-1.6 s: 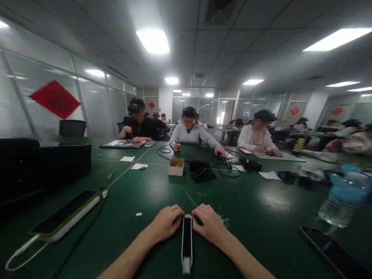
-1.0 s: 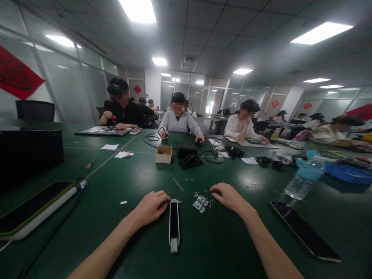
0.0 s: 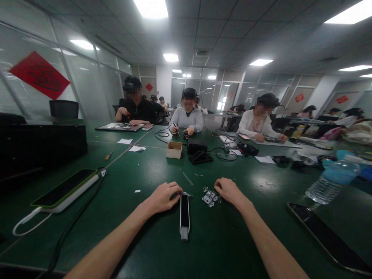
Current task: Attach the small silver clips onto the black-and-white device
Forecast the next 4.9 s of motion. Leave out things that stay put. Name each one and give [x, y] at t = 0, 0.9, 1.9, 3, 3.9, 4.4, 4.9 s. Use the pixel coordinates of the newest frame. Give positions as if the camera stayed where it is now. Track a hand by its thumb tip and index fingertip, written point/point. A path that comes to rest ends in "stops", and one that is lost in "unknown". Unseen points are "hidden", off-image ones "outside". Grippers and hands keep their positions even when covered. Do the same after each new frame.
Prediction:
small silver clip: [216, 187] [192, 193] stops
right hand: [216, 186]/[215, 189] [197, 195]/[192, 194] [192, 196]/[190, 196] stops

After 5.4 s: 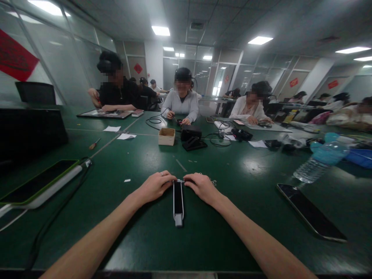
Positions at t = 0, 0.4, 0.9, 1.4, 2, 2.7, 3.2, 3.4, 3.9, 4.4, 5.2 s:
right hand: [185, 183]/[182, 180] [186, 183]/[183, 180] [185, 183]/[182, 182] [186, 184]/[182, 182] [188, 181]/[185, 180] [194, 178]/[186, 178] [187, 181]/[186, 180] [187, 179]/[185, 178] [189, 179]/[185, 178] [188, 180]/[185, 180] [187, 183]/[183, 181]

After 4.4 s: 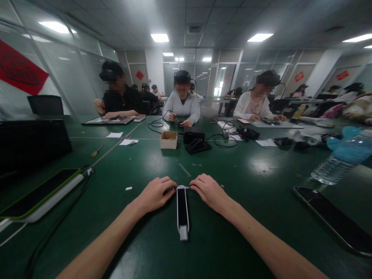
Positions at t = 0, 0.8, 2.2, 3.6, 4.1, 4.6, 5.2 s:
black-and-white device: [183, 212] [183, 212] [183, 212] [180, 212] [164, 208] stops
right hand: [192, 187]/[189, 187] [192, 190]/[187, 188] [191, 191]/[189, 190] [189, 189]/[189, 190] [187, 198]/[183, 198] [185, 197]/[183, 198] [188, 198]/[183, 203]

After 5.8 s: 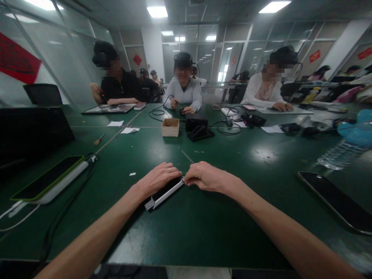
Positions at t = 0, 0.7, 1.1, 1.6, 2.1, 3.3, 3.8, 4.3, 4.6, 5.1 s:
black-and-white device: [166, 192] [167, 192] [168, 190] [176, 188] [180, 188] [180, 191] [180, 191] [180, 191] [184, 189] [184, 189]
left hand: [178, 177]/[181, 180] [176, 175]/[179, 176] [175, 173]/[178, 172] [177, 168]/[179, 168] [177, 167]/[179, 167] [174, 169]/[179, 168] [173, 170]/[178, 171] [171, 172]/[177, 172] [173, 170]/[177, 172] [177, 169]/[180, 170]
right hand: [191, 183]/[185, 188] [186, 181]/[185, 179] [183, 174]/[185, 173] [187, 168]/[189, 166] [189, 165]/[190, 166] [189, 174]/[189, 168] [190, 173]/[190, 171] [211, 157]/[210, 157] [212, 159]/[208, 162] [208, 163]/[205, 165]

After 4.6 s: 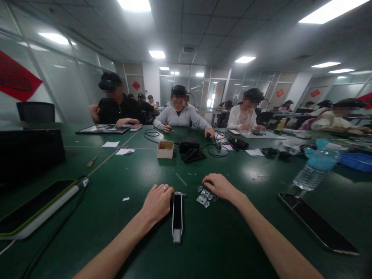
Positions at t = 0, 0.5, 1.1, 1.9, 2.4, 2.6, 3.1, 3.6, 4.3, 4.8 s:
small silver clip: hidden [200, 188] [192, 185] [179, 194] [187, 193] [187, 193] [187, 193] [185, 194] hidden hidden
left hand: [168, 194]/[173, 196] [172, 193]/[175, 194] [174, 194]/[178, 190] [177, 198]/[179, 196] [168, 196]/[169, 194] [169, 196]/[170, 194] [169, 195]/[171, 194] [173, 196]/[174, 195] [171, 195]/[173, 196] [170, 195]/[172, 192]
right hand: [205, 182]/[202, 185] [202, 186]/[199, 188] [194, 185]/[190, 185] [182, 196]/[179, 192] [190, 197]/[188, 194] [190, 196]/[188, 194] [189, 195]/[187, 195] [189, 196]/[186, 196] [216, 189]/[213, 190] [211, 191]/[209, 193]

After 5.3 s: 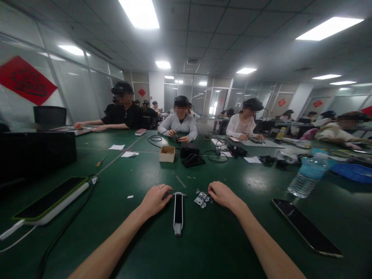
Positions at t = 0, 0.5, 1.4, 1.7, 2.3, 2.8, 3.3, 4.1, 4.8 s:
small silver clip: hidden [204, 193] [179, 195] [179, 193] [185, 195] [184, 195] [186, 195] hidden hidden
left hand: [171, 195]/[173, 192] [171, 195]/[173, 192] [179, 196]/[179, 197] [175, 194]/[177, 194] [171, 196]/[174, 195] [173, 195]/[176, 195] [173, 195]/[176, 195] [172, 196]/[174, 194] [171, 198]/[173, 191]
right hand: [211, 191]/[210, 194] [204, 194]/[204, 196] [182, 194]/[179, 198] [183, 195]/[179, 195] [188, 195]/[185, 196] [186, 196]/[184, 197] [188, 195]/[186, 195] [207, 192]/[204, 194] [208, 189]/[207, 191]

